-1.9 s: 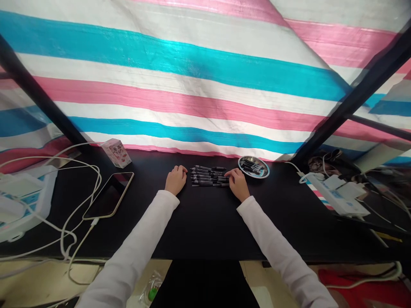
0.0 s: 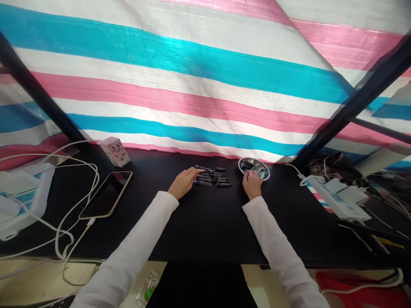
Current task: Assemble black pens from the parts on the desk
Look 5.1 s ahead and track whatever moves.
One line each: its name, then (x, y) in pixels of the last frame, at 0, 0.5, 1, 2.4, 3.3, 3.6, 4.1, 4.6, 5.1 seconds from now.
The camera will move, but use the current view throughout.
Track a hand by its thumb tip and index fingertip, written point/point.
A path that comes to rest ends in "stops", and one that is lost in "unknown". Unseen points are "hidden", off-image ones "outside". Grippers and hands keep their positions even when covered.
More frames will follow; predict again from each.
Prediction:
thin pen refill: hidden (245, 173) (221, 177) (218, 179) (218, 179) (216, 179) (212, 181) (219, 176) (219, 176)
left hand: (197, 175)/(204, 171) (198, 176)/(203, 173) (201, 179)/(205, 177) (201, 179)/(205, 178) (201, 179)/(205, 178) (202, 180)/(205, 179) (205, 183)/(209, 180) (204, 185)/(205, 180) (200, 179)/(202, 177)
right hand: (247, 173)/(245, 173) (248, 173)/(242, 171) (224, 178)/(222, 174) (224, 179)/(220, 177) (224, 179)/(221, 176) (222, 180)/(219, 178) (218, 183)/(213, 180) (230, 176)/(223, 174) (230, 176)/(224, 174)

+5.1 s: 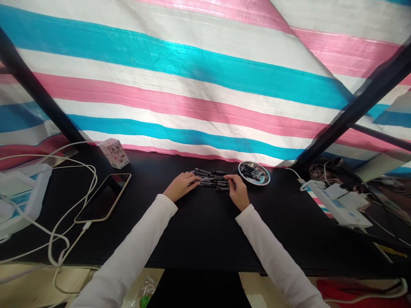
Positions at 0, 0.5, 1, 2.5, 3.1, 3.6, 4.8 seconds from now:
left hand: (199, 183)/(202, 180) (205, 188)/(209, 185) (199, 182)/(200, 182) (199, 183)/(201, 182) (204, 188)/(206, 186) stops
right hand: (230, 180)/(225, 178) (224, 184)/(218, 184) (225, 186)/(223, 185) (225, 183)/(223, 181) (218, 187)/(216, 185) stops

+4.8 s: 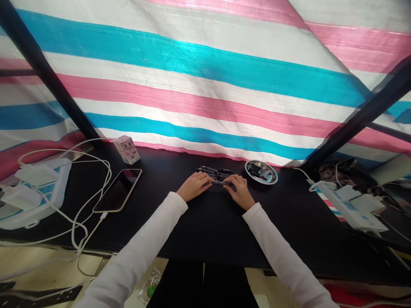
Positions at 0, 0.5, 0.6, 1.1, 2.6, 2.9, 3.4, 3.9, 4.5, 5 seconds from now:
black pen barrel: (214, 182) (214, 183) (215, 182) (217, 175) (212, 179) (212, 179) (211, 183) (180, 175) (187, 177) (179, 174)
left hand: (212, 184)/(214, 183) (212, 184)/(214, 182) (212, 184)/(215, 182) (210, 174)/(211, 166) (217, 166)/(215, 162) (217, 167)/(215, 162) (216, 166)/(214, 163) (179, 167)/(172, 158) (189, 170)/(188, 164) (176, 169)/(176, 168)
right hand: (225, 185)/(224, 183) (224, 186)/(223, 183) (225, 186)/(224, 183) (228, 180)/(226, 180) (231, 177)/(223, 183) (231, 177)/(223, 183) (245, 172)/(237, 174) (254, 177)/(253, 177) (254, 168)/(254, 170) (241, 178)/(237, 180)

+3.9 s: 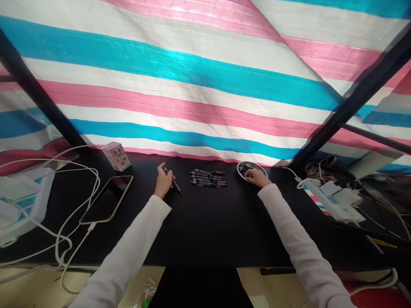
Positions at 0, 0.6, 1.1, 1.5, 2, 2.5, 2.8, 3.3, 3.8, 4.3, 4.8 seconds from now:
black pen barrel: (172, 180) (179, 181) (172, 179) (176, 175) (184, 173) stops
thin pen refill: hidden hidden hidden (223, 182) (221, 183) (220, 184) (215, 186) (214, 188) stops
left hand: (171, 171)/(164, 163) (181, 175)/(180, 168) (168, 174)/(168, 172) (175, 177)/(182, 179) (184, 179)/(190, 178) (210, 190)/(210, 188) (209, 188)/(208, 188) (210, 189)/(210, 189) stops
right hand: (245, 178)/(245, 178) (245, 169)/(245, 171) (232, 180)/(229, 182) (227, 183)/(226, 184) (225, 185)/(224, 186) (224, 185)/(223, 186) (220, 189)/(218, 188) (219, 189)/(218, 188) (220, 189)/(218, 189) (219, 190)/(218, 189) (216, 192)/(212, 192)

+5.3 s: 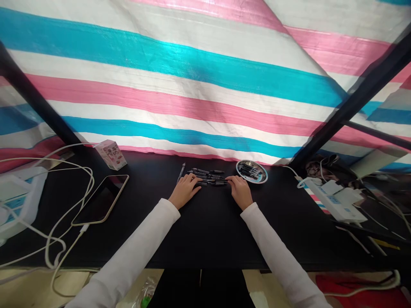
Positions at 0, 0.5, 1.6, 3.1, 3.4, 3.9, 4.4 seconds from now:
black pen grip tip: (220, 183) (219, 183) (217, 186) (220, 185) (215, 190) stops
left hand: (201, 186)/(203, 181) (203, 186)/(202, 186) (206, 190)/(210, 186) (198, 183)/(200, 183) (207, 192)/(209, 190) stops
right hand: (230, 181)/(225, 180) (225, 184)/(220, 184) (221, 186)/(215, 186) (220, 187)/(219, 183) (215, 192)/(213, 189) (213, 193)/(212, 186) (216, 190)/(214, 188)

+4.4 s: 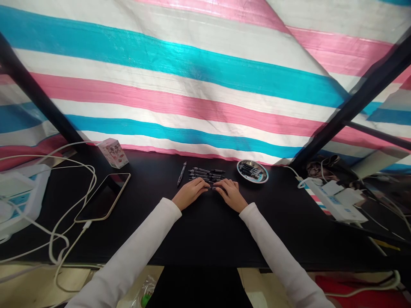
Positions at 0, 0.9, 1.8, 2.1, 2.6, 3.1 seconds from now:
black pen barrel: (208, 187) (210, 188) (210, 188) (210, 187) (204, 178) (207, 182)
left hand: (207, 189)/(210, 188) (207, 189)/(210, 187) (207, 189)/(210, 187) (208, 188)/(210, 187) (204, 168)/(205, 166) (211, 164)/(211, 162)
right hand: (217, 189)/(215, 187) (219, 187)/(217, 191) (216, 191)/(216, 190) (216, 190)/(217, 195) (214, 187)/(213, 196) (221, 182)/(216, 195)

